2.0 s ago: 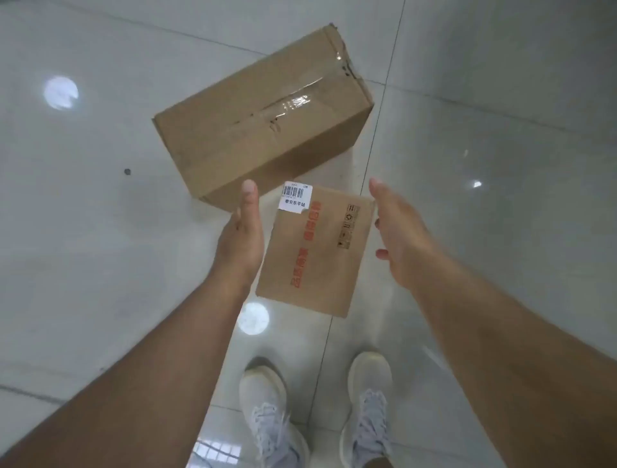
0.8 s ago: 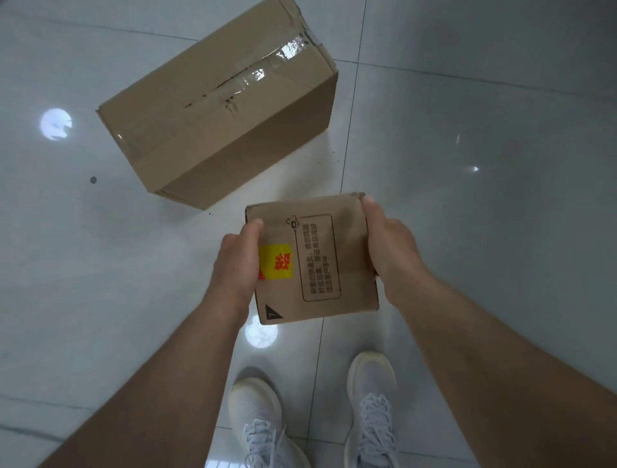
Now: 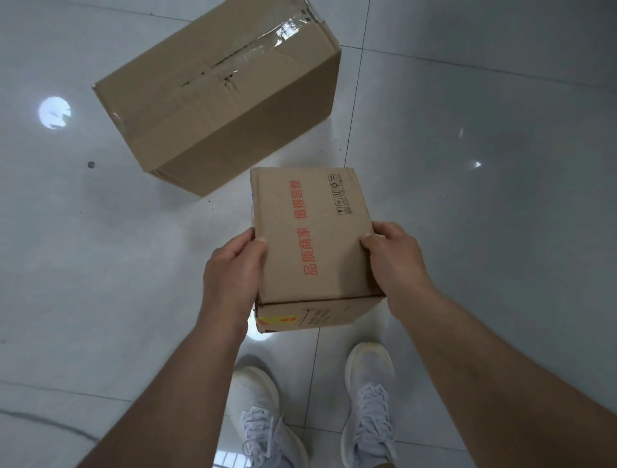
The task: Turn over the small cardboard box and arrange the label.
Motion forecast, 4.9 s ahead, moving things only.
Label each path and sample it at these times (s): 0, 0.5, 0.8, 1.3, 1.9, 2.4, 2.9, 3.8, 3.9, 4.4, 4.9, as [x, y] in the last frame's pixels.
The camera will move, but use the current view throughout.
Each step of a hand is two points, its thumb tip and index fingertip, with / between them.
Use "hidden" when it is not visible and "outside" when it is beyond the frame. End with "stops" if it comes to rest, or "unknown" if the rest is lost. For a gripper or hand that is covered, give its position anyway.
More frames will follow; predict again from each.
small cardboard box with striped tape: [314, 246] [320, 238] [304, 244] [305, 245] [310, 244] [332, 243] [314, 245] [318, 242] [316, 242] [314, 233] [397, 256]
left hand: [264, 238]/[281, 230] [284, 251]/[278, 224] [268, 242]/[280, 243] [263, 245]/[251, 225] [288, 230]/[270, 244] [284, 245]/[293, 252] [277, 254]/[290, 264] [264, 249]/[248, 249] [261, 245]/[252, 250] [239, 232]/[275, 241] [232, 189]/[338, 197]
right hand: [364, 237]/[354, 225] [328, 251]/[364, 230] [330, 252]/[354, 232] [318, 237]/[344, 237] [339, 211]/[350, 211] [363, 248]/[368, 231] [343, 240]/[355, 213] [357, 232]/[366, 241] [359, 234]/[365, 244] [387, 227]/[373, 233] [542, 269]/[444, 260]

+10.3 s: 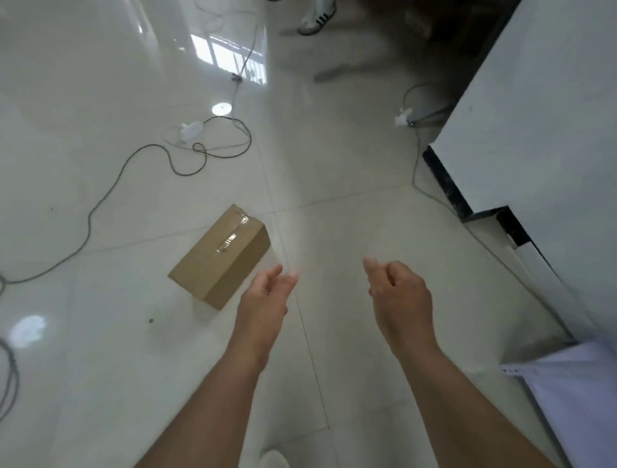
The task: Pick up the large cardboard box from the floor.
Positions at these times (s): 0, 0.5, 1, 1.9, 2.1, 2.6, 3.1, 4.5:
large cardboard box: [221, 256] [221, 256] [221, 256] [229, 260] [233, 265] [228, 271] [228, 270] [213, 229]
left hand: [293, 268]/[284, 260] [201, 232]/[199, 235] [193, 241]/[193, 247] [178, 258]/[179, 274] [163, 258]/[175, 279] [181, 295]/[176, 292] [183, 292]/[174, 290] [130, 246]/[161, 239]
right hand: [369, 252]/[373, 286] [249, 196]/[261, 217] [229, 208]/[239, 222] [230, 226]/[244, 209] [228, 220]/[246, 210] [253, 235]/[260, 233] [248, 239]/[260, 238] [251, 183]/[243, 196]

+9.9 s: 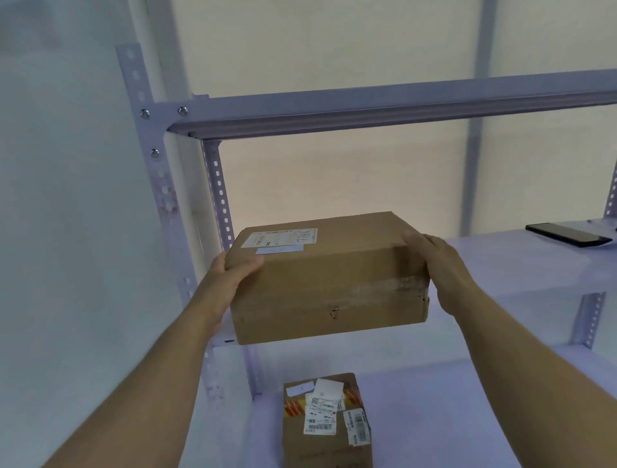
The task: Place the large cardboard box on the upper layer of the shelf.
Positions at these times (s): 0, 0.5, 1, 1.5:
large cardboard box: [328, 277] [324, 271] [320, 264] [318, 261]
left hand: [265, 255]/[252, 251] [271, 295]/[239, 272] [269, 290]/[237, 270] [269, 284]/[238, 269]
right hand: [404, 231]/[404, 234] [383, 284]/[393, 253] [376, 275]/[386, 250] [374, 271]/[388, 250]

